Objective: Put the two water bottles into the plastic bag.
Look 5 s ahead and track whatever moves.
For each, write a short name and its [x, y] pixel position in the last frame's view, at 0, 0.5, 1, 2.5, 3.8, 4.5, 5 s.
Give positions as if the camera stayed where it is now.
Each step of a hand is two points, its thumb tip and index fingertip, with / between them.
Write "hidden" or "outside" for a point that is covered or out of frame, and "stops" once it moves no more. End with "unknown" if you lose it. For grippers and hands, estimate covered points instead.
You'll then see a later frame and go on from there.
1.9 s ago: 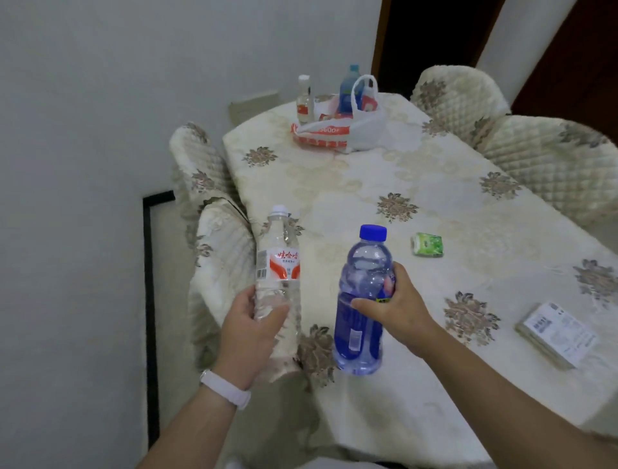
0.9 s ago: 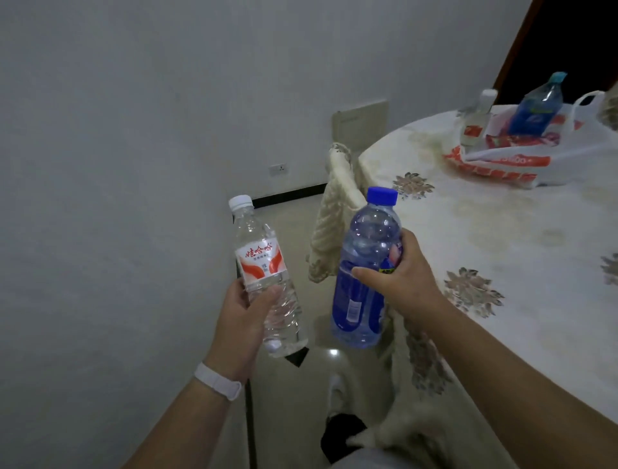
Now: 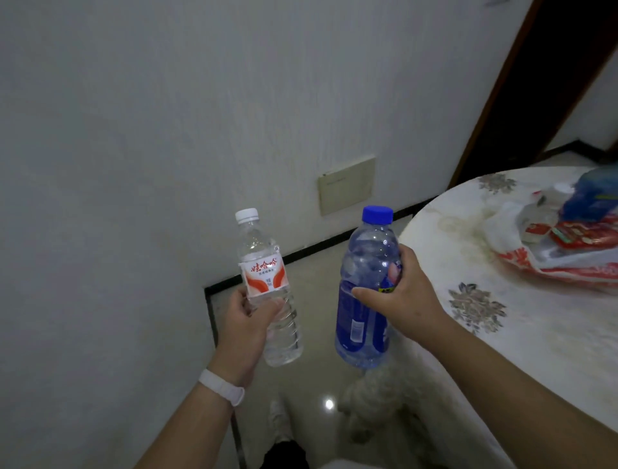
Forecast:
clear water bottle with red and white label: [268, 288] [290, 215] [313, 175] [536, 203] [550, 282] [545, 267] [553, 262]
blue bottle with dark blue cap: [368, 288] [341, 200] [358, 147] [503, 140] outside outside [609, 217]
left hand: [284, 300]/[269, 288] [277, 189]/[277, 191] [314, 142]/[310, 139] [518, 130]/[534, 129] [547, 208]/[576, 208] [544, 201]/[563, 204] [549, 198]/[564, 203]
right hand: [354, 293]/[376, 251] [328, 196]/[363, 172] [350, 144]/[374, 134] [499, 139]/[533, 139] outside [607, 195]/outside [600, 207]/outside

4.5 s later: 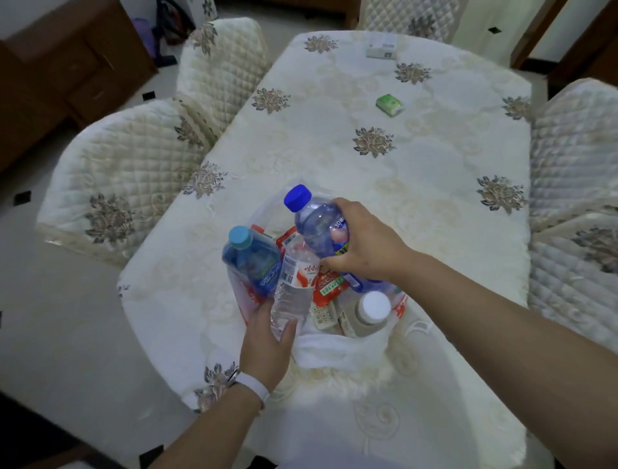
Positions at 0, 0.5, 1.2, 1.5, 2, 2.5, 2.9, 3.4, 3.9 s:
clear water bottle with red and white label: [295, 285] [285, 281] [281, 275] [282, 271] [288, 302] stops
blue bottle with dark blue cap: [333, 237] [326, 250] [339, 240] [345, 238] [345, 242] [343, 235] [348, 239] [366, 253] [361, 251]
white plastic bag with red print: [317, 288] [317, 288] [317, 288] [317, 288] [317, 288] [331, 273] [331, 279] [321, 284] [327, 285]
left hand: [292, 319]/[285, 297] [289, 315]/[283, 297] [284, 321]/[278, 298] [286, 313]/[284, 291] [329, 209]/[325, 190] [340, 165]/[336, 176] [335, 177]/[327, 189] [344, 264]/[349, 247] [365, 269]/[375, 242]
right hand: [322, 258]/[330, 201] [313, 261]/[318, 212] [336, 256]/[350, 217] [357, 266]/[364, 228] [357, 266]/[362, 230] [353, 256]/[349, 228] [363, 256]/[366, 243] [391, 295]/[400, 303] [429, 296]/[425, 302]

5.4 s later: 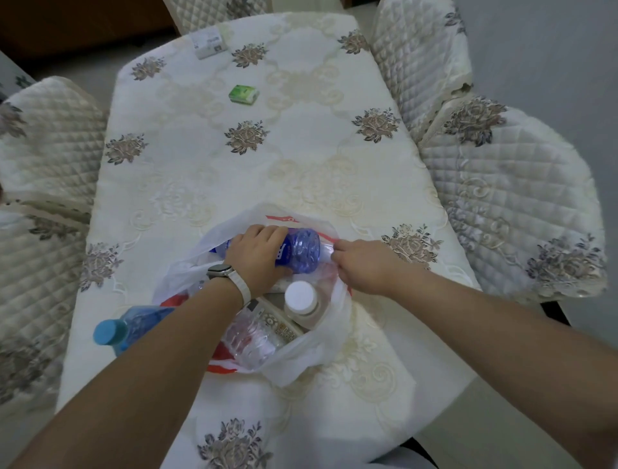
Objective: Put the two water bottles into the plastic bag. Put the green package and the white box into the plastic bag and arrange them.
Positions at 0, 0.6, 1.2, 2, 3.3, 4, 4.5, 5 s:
left hand: [292, 267]/[285, 232] [291, 267]/[284, 230] [290, 273]/[284, 234] [245, 308]/[244, 276] outside outside outside outside
right hand: [340, 265]/[340, 261] [354, 295]/[348, 288] [337, 311]/[330, 313] [362, 350]/[354, 334] outside outside outside outside

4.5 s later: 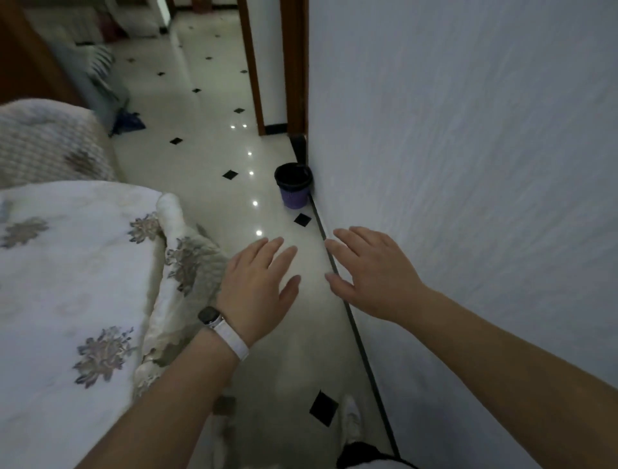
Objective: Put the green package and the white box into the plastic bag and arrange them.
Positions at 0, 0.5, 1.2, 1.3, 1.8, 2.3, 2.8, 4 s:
left hand: [294, 278]/[287, 252] [229, 196]/[220, 184] [162, 131]/[153, 124] [155, 129]/[147, 123] [138, 104]/[127, 104] [88, 116]/[71, 119] [23, 159]/[5, 169] outside
right hand: [330, 273]/[334, 244] [269, 184]/[265, 167] [186, 113]/[185, 106] [178, 109]/[176, 103] [153, 85]/[147, 84] [98, 91]/[86, 93] [29, 120]/[14, 126] outside

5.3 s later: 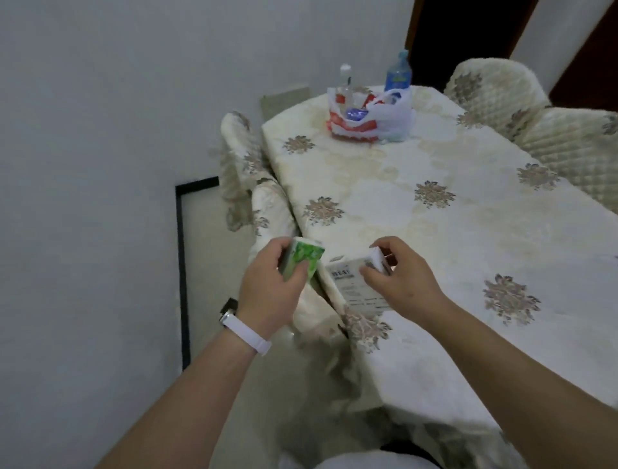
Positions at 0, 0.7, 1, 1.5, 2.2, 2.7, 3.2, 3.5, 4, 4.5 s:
small green package: [302, 258] [125, 229] [140, 162] [158, 130] [172, 75] [184, 43] [237, 38] [265, 28] [308, 46] [355, 58]
white box with barcode: [360, 281] [200, 217] [202, 158] [197, 120] [190, 68] [204, 37] [247, 36] [263, 26] [305, 47] [349, 35]
left hand: [306, 261]/[305, 250] [123, 227]/[111, 215] [139, 157]/[132, 143] [154, 123]/[150, 113] [167, 68]/[161, 59] [180, 35]/[176, 26] [232, 29]/[231, 23] [259, 19]/[260, 13] [303, 35]/[303, 28] [351, 46]/[352, 38]
right hand: [363, 266]/[369, 250] [196, 203]/[204, 192] [201, 145]/[208, 137] [198, 108]/[204, 101] [191, 59]/[195, 53] [205, 28]/[208, 23] [249, 28]/[254, 23] [266, 19]/[270, 15] [308, 41]/[312, 40] [352, 32]/[355, 28]

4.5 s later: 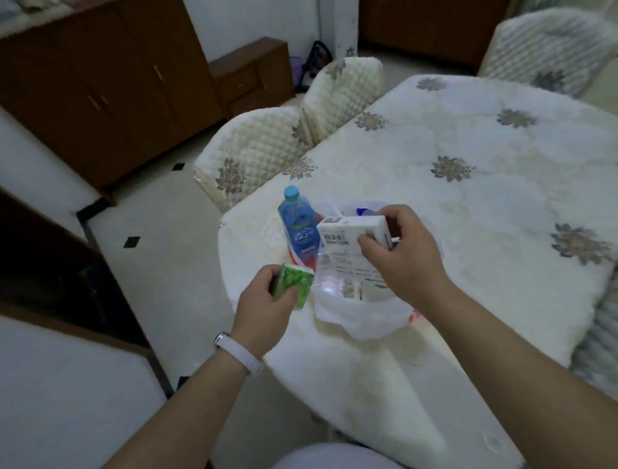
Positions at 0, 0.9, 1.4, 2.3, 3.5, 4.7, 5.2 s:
clear water bottle with red and white label: [330, 280] [330, 280] [330, 280] [330, 280] [330, 280] [335, 247] [338, 237]
small green package: [294, 285] [372, 265] [361, 278] stops
white box with barcode: [354, 250] [408, 246] [390, 241] [386, 244] stops
white plastic bag with red print: [367, 276] [367, 276] [359, 266] [352, 261] [340, 246] [347, 254] [345, 253]
left hand: [295, 287]/[293, 276] [367, 248]/[371, 246] [358, 214]/[356, 218] [340, 205]/[338, 206] [329, 184]/[327, 187] [300, 285]/[321, 277] [337, 260]/[348, 238]
right hand: [364, 236]/[375, 218] [420, 236]/[432, 228] [398, 234]/[404, 222] [397, 307]/[409, 303] [334, 291]/[328, 292] [325, 292]/[328, 297] [312, 310]/[310, 310]

